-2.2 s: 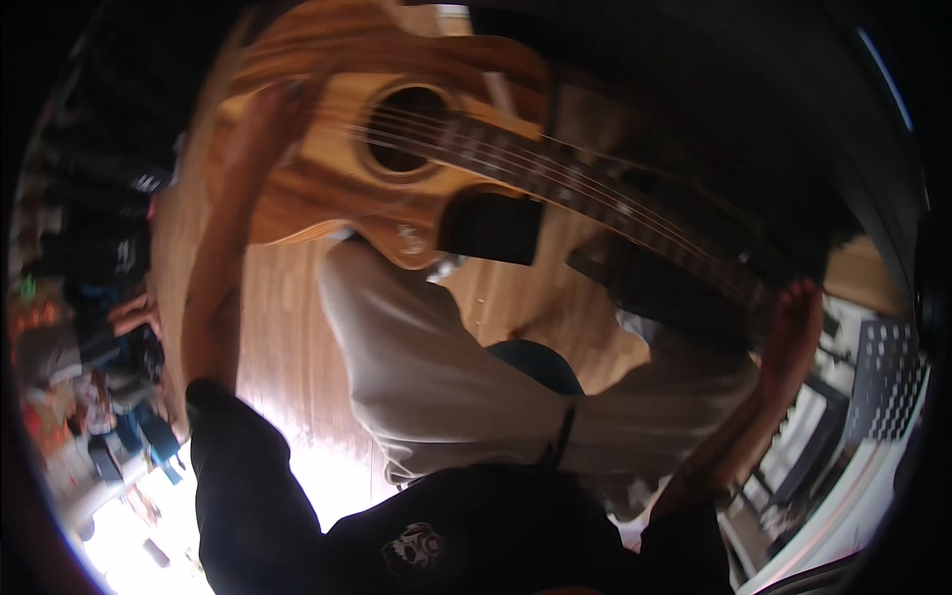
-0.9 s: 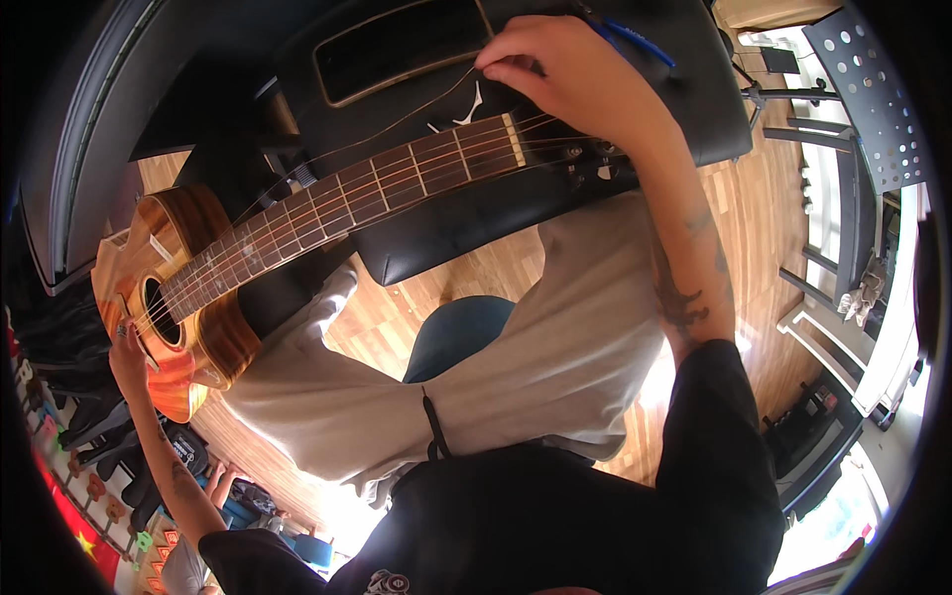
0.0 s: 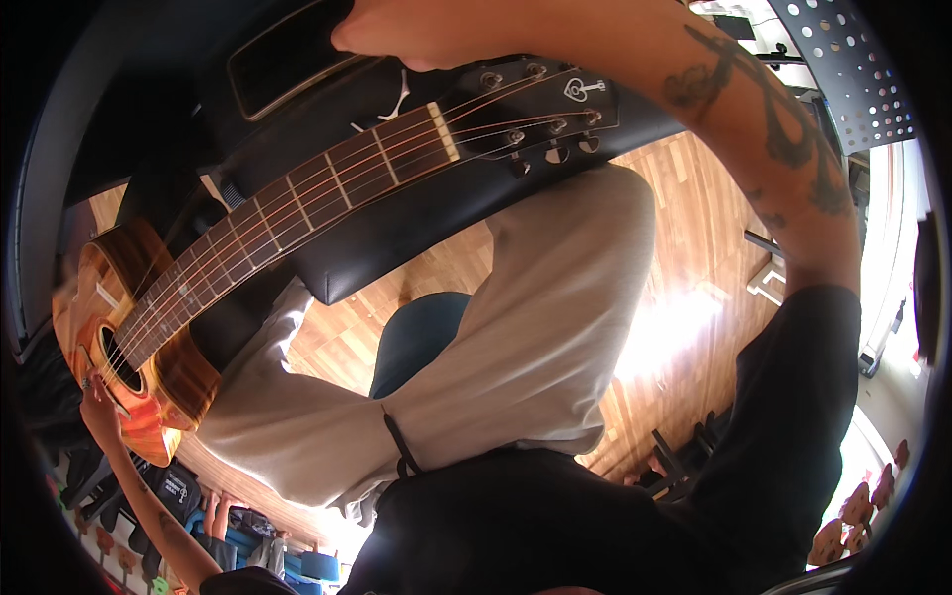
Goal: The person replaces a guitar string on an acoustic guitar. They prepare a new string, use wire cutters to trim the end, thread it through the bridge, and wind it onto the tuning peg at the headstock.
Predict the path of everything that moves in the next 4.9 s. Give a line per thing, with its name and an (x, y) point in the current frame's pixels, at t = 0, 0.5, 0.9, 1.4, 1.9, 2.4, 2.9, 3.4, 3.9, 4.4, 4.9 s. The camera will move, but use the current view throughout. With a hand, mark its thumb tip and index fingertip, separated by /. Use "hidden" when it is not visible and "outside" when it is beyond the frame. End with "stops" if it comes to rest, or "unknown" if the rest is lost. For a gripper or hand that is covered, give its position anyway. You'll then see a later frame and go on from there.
wooden acoustic guitar: (141, 335) (138, 336) (138, 354) (137, 341) stops
bronze guitar string: (283, 113) (307, 125) (308, 127) (323, 121) (303, 104) (303, 122) (305, 122) (306, 131) (305, 131) (304, 140) (309, 142)
right hand: (419, 49)/(407, 44) (488, 55)/(478, 57) (481, 60)/(476, 60) (495, 59)/(492, 63) (475, 54)/(483, 56) (472, 65)/(478, 64) (477, 62)/(480, 62) (482, 63)/(478, 64) stops

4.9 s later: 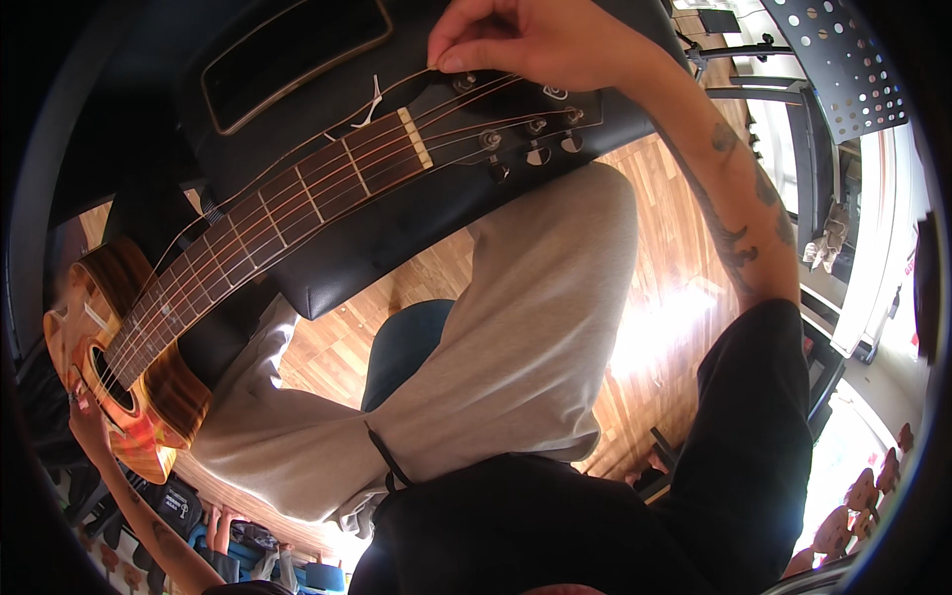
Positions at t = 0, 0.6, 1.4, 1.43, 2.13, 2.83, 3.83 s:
wooden acoustic guitar: (129, 354) (128, 356) (131, 348) (131, 348) (142, 329) (143, 327) (145, 345)
bronze guitar string: (280, 156) (286, 177) (279, 156) (278, 156) (269, 145) (243, 176) (215, 206)
right hand: (457, 63)/(452, 64) (460, 73)/(451, 76) (468, 68)/(472, 71) (467, 69)/(473, 71) (493, 55)/(497, 51) (483, 25)/(478, 10) (369, 100)/(401, 92)

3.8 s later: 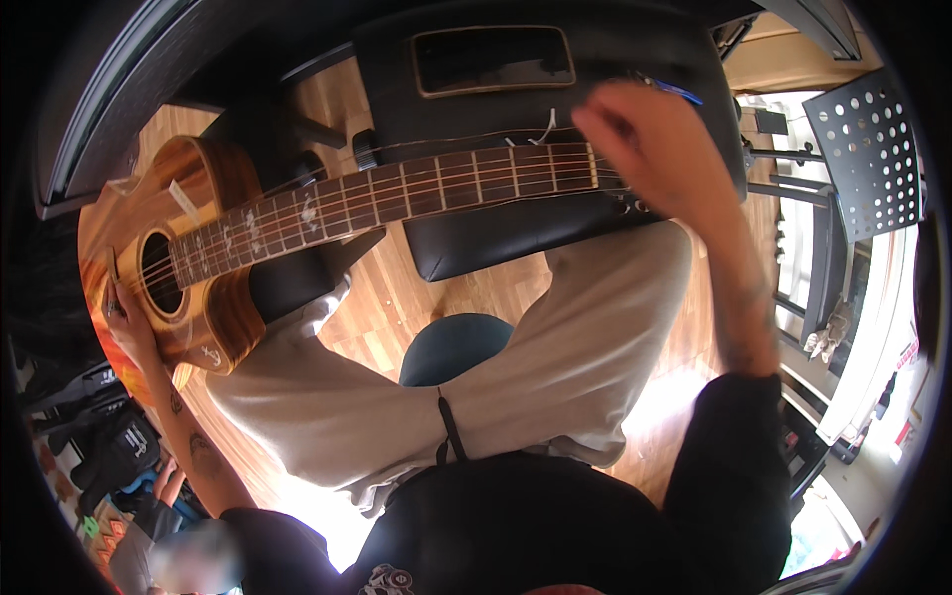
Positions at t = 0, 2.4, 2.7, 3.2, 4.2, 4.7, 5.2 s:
wooden acoustic guitar: (193, 257) (149, 290) (147, 295) stops
bronze guitar string: (409, 144) (106, 283) (112, 263) (116, 258) (122, 251) (117, 257) (113, 260)
left hand: (121, 282)/(112, 273) (130, 267)/(126, 283) (128, 267)/(121, 280) (128, 270)/(117, 280) (114, 263)/(111, 262) (111, 269)/(108, 268) (104, 286)/(102, 282)
right hand: (583, 129)/(597, 133) (104, 282)/(105, 269) (105, 265)/(110, 256) (115, 263)/(116, 254) (125, 255)/(132, 244) (121, 259)/(124, 252) (116, 256)/(123, 249)

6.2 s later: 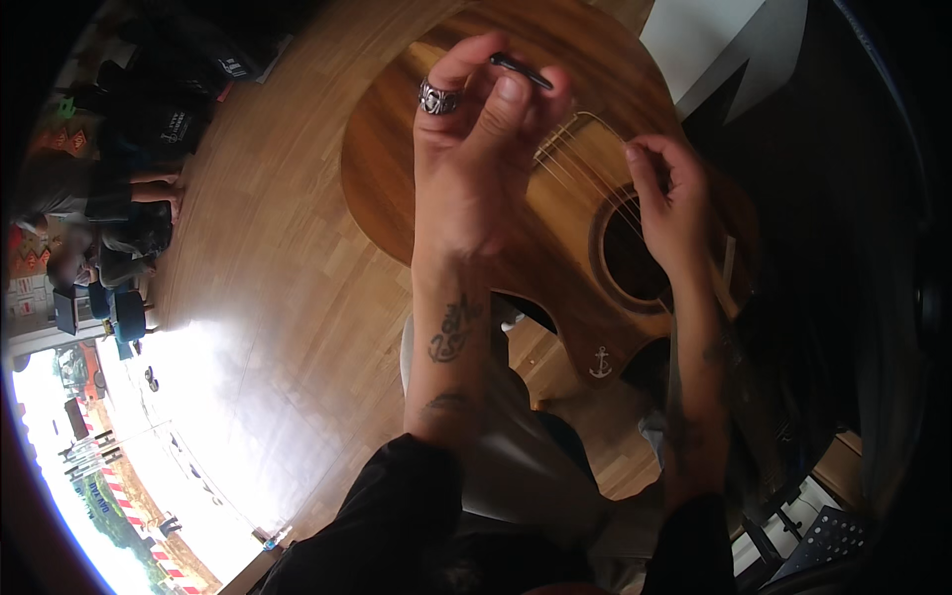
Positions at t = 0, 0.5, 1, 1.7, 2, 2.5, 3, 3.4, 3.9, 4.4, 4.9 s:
bronze guitar string: (610, 128) hidden hidden (600, 136) (608, 134) (601, 131) (598, 126) (597, 127) (595, 124) (593, 123) (586, 123)
black bridge pin: (521, 70) (641, 299) (617, 381) (507, 71) (548, 101) (532, 97) (527, 93) (537, 99) (561, 107) (562, 102) (553, 101)
left hand: (510, 96)/(496, 43) (532, 341)/(489, 253) (451, 414)/(411, 346) (482, 81)/(483, 46) (541, 91)/(546, 76) (537, 103)/(531, 88) (523, 99)/(519, 88) (536, 103)/(526, 88) (560, 109)/(555, 96) (553, 103)/(549, 88) (546, 101)/(544, 88)
right hand: (631, 149)/(626, 149) (631, 150)/(627, 150) (626, 151)/(623, 151) (615, 152)/(617, 147) (619, 154)/(622, 150) (611, 151)/(614, 146) (611, 146)/(613, 136) (608, 143)/(608, 135) (597, 143)/(598, 137) (595, 136)/(592, 128) (592, 138)/(591, 130)

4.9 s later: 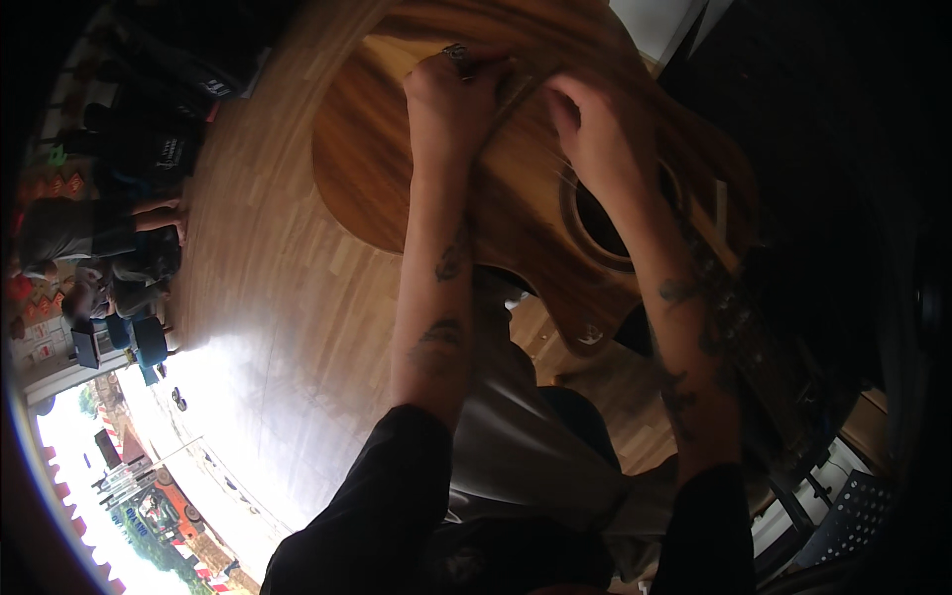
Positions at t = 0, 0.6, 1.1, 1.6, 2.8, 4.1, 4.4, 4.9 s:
wooden acoustic guitar: (565, 186) (565, 186) (565, 186) (565, 186) (538, 152) (676, 428) (692, 457) (679, 430)
bronze guitar string: (546, 79) (548, 83) hidden hidden (761, 350) (708, 472) (714, 470) (720, 498)
left hand: (502, 64)/(499, 52) (517, 68)/(509, 58) (517, 80)/(503, 84) (512, 73)/(493, 70) (428, 49)/(404, 47) (703, 443)/(701, 436) (703, 426)/(701, 418) (712, 529)/(718, 518)
right hand: (555, 92)/(553, 85) (557, 92)/(556, 85) (552, 91)/(556, 83) (565, 100)/(576, 94) (809, 416)/(800, 413) (739, 517)/(725, 525) (740, 518)/(729, 523) (728, 525)/(725, 512)

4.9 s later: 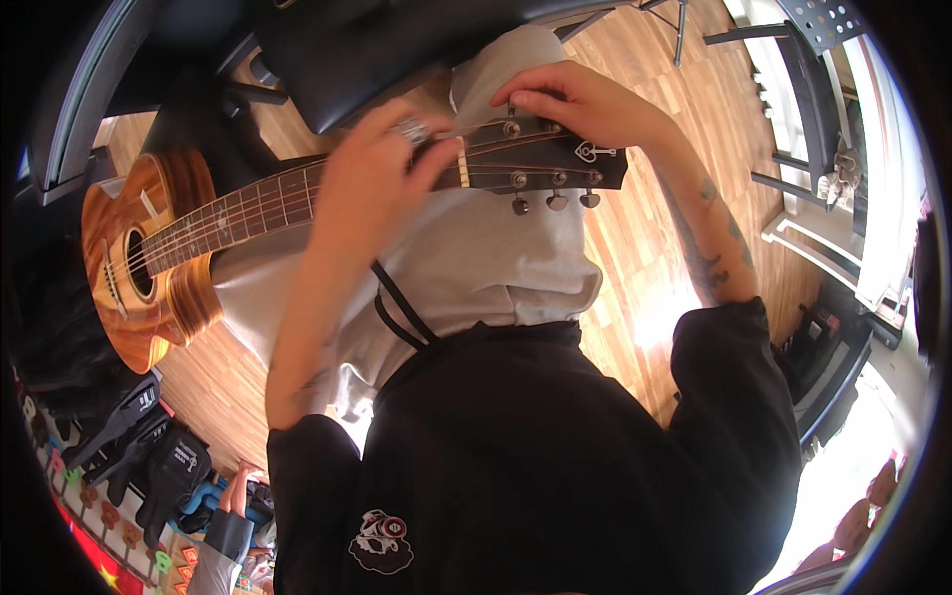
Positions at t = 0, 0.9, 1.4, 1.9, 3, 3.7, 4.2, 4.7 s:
wooden acoustic guitar: (167, 247) (180, 236) (180, 238) (177, 238) (174, 238) (186, 235) (212, 215) (208, 217)
bronze guitar string: (283, 167) (322, 154) (326, 154) (318, 158) (305, 161) (341, 150) (363, 135) (362, 134)
left hand: (449, 144)/(438, 128) (495, 121)/(496, 114) (497, 145)/(491, 126) (496, 201)/(498, 125) (496, 199)/(491, 129) (492, 131)/(492, 128) (488, 121)/(496, 118) (493, 124)/(500, 121)
right hand: (520, 103)/(504, 102) (501, 108)/(506, 115) (499, 114)/(511, 121) (502, 108)/(492, 115) (521, 116)/(514, 118) (515, 114)/(501, 113) (521, 119)/(483, 93) (517, 120)/(502, 118)

